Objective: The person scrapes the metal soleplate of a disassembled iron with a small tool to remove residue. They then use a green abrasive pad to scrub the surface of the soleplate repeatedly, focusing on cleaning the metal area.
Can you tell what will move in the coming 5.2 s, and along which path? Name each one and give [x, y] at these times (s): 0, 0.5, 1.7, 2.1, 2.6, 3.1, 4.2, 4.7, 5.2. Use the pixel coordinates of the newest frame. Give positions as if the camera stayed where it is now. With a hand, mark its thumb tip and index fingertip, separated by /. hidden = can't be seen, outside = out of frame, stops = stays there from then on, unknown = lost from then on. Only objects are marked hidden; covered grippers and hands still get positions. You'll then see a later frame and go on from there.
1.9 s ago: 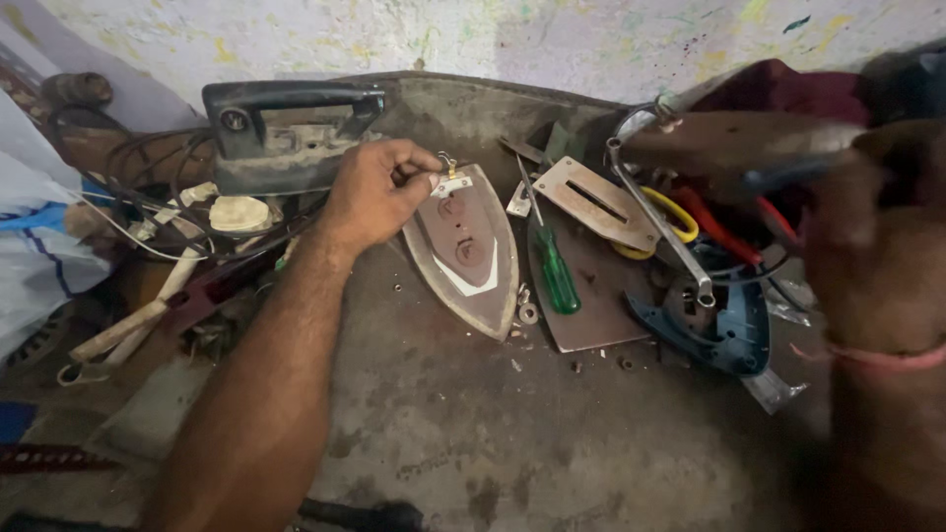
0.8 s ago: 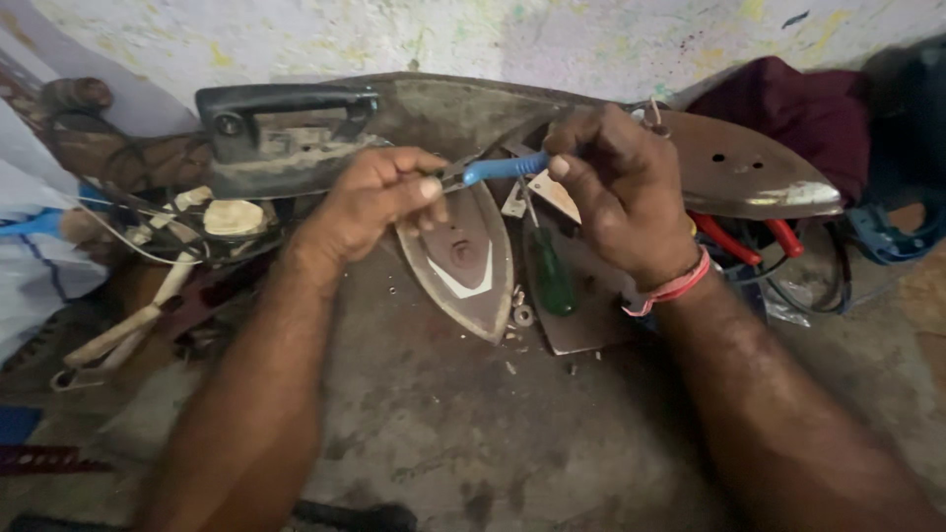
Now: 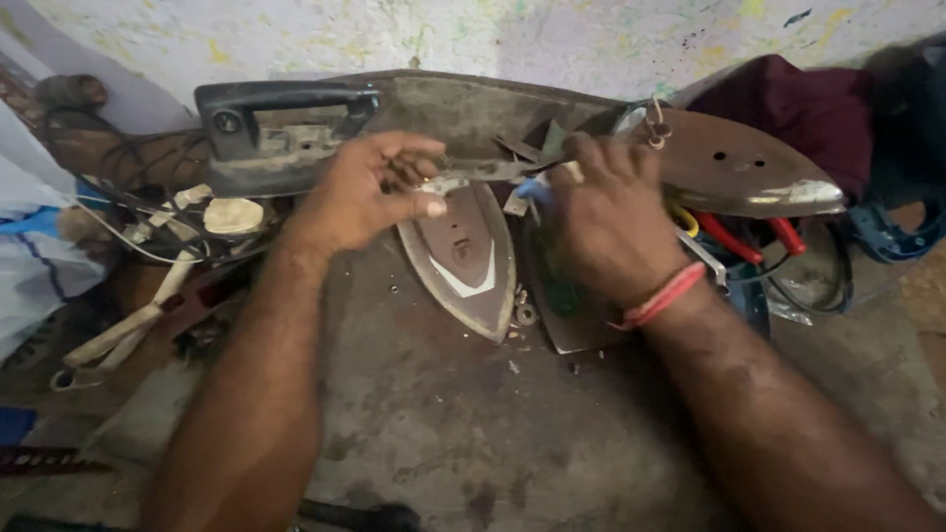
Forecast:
blue-handled long-nose pliers: [520, 177] [540, 165] [540, 195] [505, 219] [475, 219] [473, 226] [463, 161] [615, 128] [567, 154]
left hand: [443, 208]/[445, 154] [435, 320]/[499, 202] [426, 319]/[469, 183] [451, 268]/[459, 168] [417, 223]/[433, 196] [436, 237]/[435, 178] [449, 249]/[431, 162] [430, 225]/[435, 205] [440, 214]/[420, 206]
right hand: [547, 222]/[557, 179] [586, 210]/[586, 189] [591, 228]/[585, 216] [558, 258]/[561, 230] [515, 258]/[530, 225] [517, 260]/[522, 233] [505, 129]/[473, 107] [594, 175]/[602, 164] [574, 196]/[590, 188]

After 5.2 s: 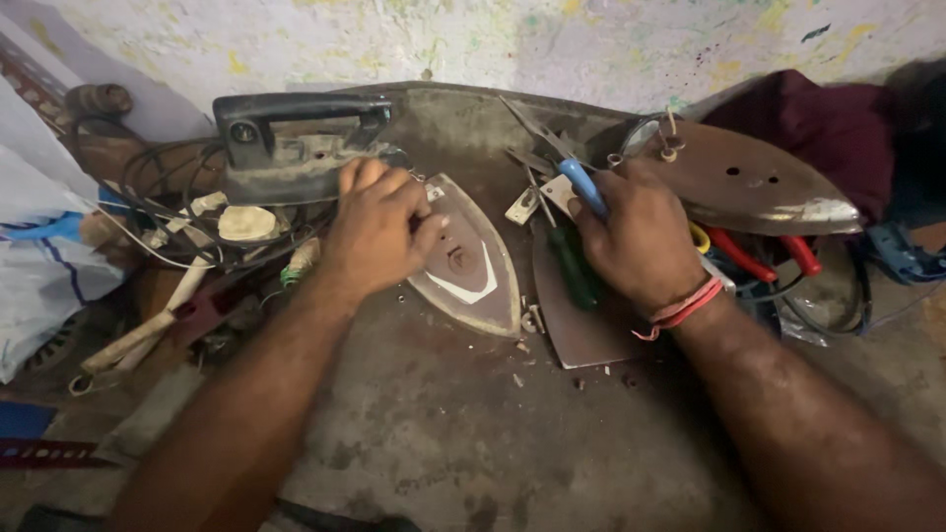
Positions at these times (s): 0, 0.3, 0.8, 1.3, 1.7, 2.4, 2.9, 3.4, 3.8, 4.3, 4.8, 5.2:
blue-handled long-nose pliers: [569, 163] [556, 171] [603, 184] [605, 221] [599, 213] stops
small metal nut: hidden hidden hidden hidden hidden hidden hidden hidden hidden hidden [426, 222] [398, 260]
left hand: [442, 222]/[422, 214] [435, 227]/[434, 212] [436, 224]/[436, 211] [436, 223]/[434, 211] [444, 224]/[435, 203] [437, 226]/[435, 216] [446, 225]/[440, 198] [454, 234]/[433, 193] [451, 230]/[423, 214] [433, 222]/[431, 211] [426, 241]/[420, 224] [400, 274]/[401, 264]
right hand: [577, 205]/[594, 197] [583, 212]/[593, 201] [623, 226]/[662, 226] [617, 272]/[664, 265] [589, 238]/[633, 218] [549, 299]/[560, 251] [542, 307]/[546, 260] stops

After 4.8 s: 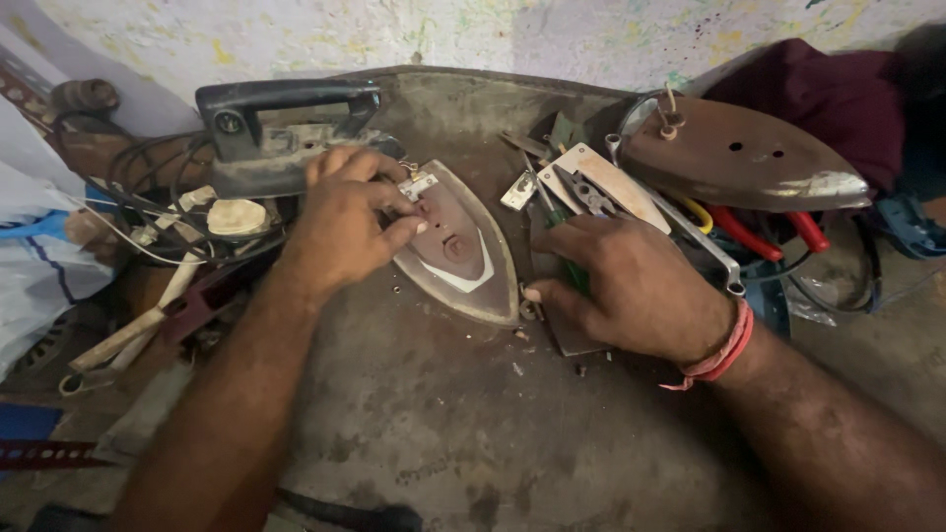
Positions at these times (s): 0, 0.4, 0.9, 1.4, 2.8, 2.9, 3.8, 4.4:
blue-handled long-nose pliers: [591, 197] [591, 197] [591, 197] [591, 197] [599, 207] [595, 205] [513, 253] [495, 272]
round rusty washer: hidden [428, 214] [428, 214] [430, 214] [409, 294] stops
small metal nut: [418, 211] [390, 252] [388, 309] stops
left hand: [418, 231]/[411, 214] [391, 266]/[392, 255] [415, 222]/[406, 198] [437, 230]/[416, 206] [434, 244]/[435, 219] [439, 246]/[444, 220] [437, 232]/[431, 223] [435, 227]/[423, 226]
right hand: [540, 296]/[540, 248] [538, 296]/[543, 252] [541, 298]/[545, 256] [538, 299]/[542, 259] [625, 273]/[635, 228] [619, 264]/[632, 230] [561, 299]/[565, 260] [549, 316]/[558, 274]

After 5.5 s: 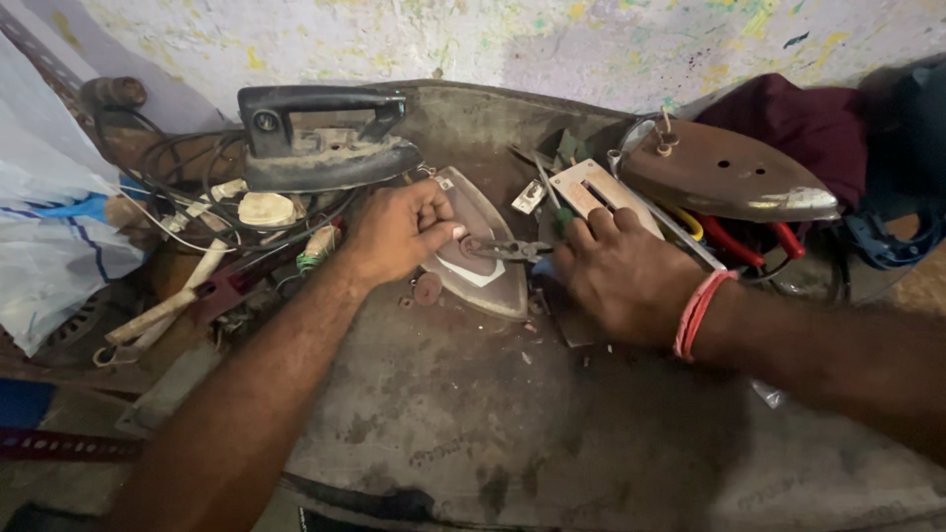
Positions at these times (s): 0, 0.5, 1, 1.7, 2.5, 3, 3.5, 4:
blue-handled long-nose pliers: [526, 253] [521, 210] [525, 146] [602, 193] [594, 202] [587, 206] stops
left hand: [455, 232]/[443, 225] [452, 229]/[440, 224] [447, 227]/[446, 216] [478, 250]/[472, 238] [482, 257]/[474, 237] [481, 251]/[470, 230] [471, 259]/[482, 229] [473, 257]/[474, 240]
right hand: [586, 292]/[580, 255] [608, 198]/[589, 194] [574, 126]/[567, 118] [630, 232]/[668, 237] [594, 233]/[639, 202] [512, 309]/[505, 264] [516, 301]/[507, 260] [523, 293]/[515, 262]

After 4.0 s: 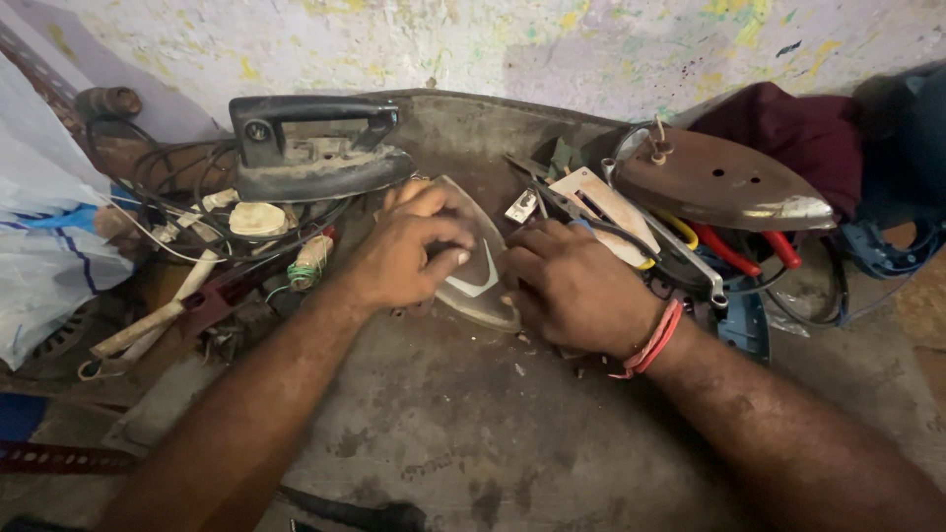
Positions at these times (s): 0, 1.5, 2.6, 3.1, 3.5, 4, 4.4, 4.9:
left hand: [467, 264]/[468, 247] [469, 270]/[473, 239] [476, 268]/[459, 246] [476, 265]/[460, 251] [408, 256]/[395, 249] [478, 274]/[455, 246] [482, 266]/[458, 248] [474, 246]/[456, 234]

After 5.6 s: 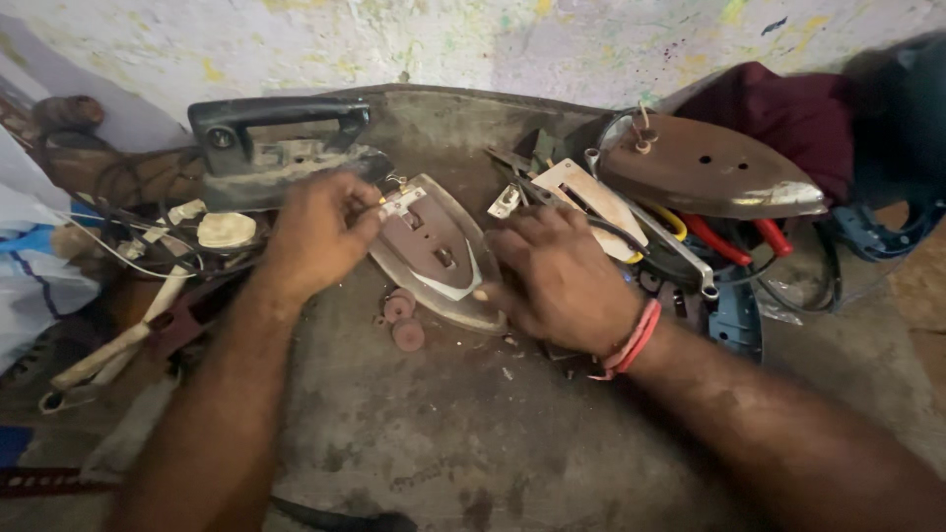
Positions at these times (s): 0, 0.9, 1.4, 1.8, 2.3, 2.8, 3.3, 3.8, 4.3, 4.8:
rusty slotted pressure plate: [429, 239] [417, 231] [422, 232] [429, 227] [459, 197] [500, 161] [521, 170] [518, 175] [519, 174] [553, 190]
left hand: [382, 216]/[379, 208] [366, 213]/[373, 208] [363, 205]/[370, 198] [360, 190]/[363, 179] [418, 214]/[416, 194] [352, 173]/[342, 142] [356, 185]/[353, 169] [402, 220]/[398, 197] [424, 227]/[412, 221] [371, 188]/[368, 174]
right hand: [484, 297]/[491, 245] [417, 278]/[448, 222] [421, 271]/[447, 209] [431, 230]/[473, 184] [444, 198]/[490, 182] [496, 186]/[528, 145] [529, 190]/[554, 140] [528, 195]/[552, 167] [515, 185]/[541, 169] [433, 287]/[461, 236]

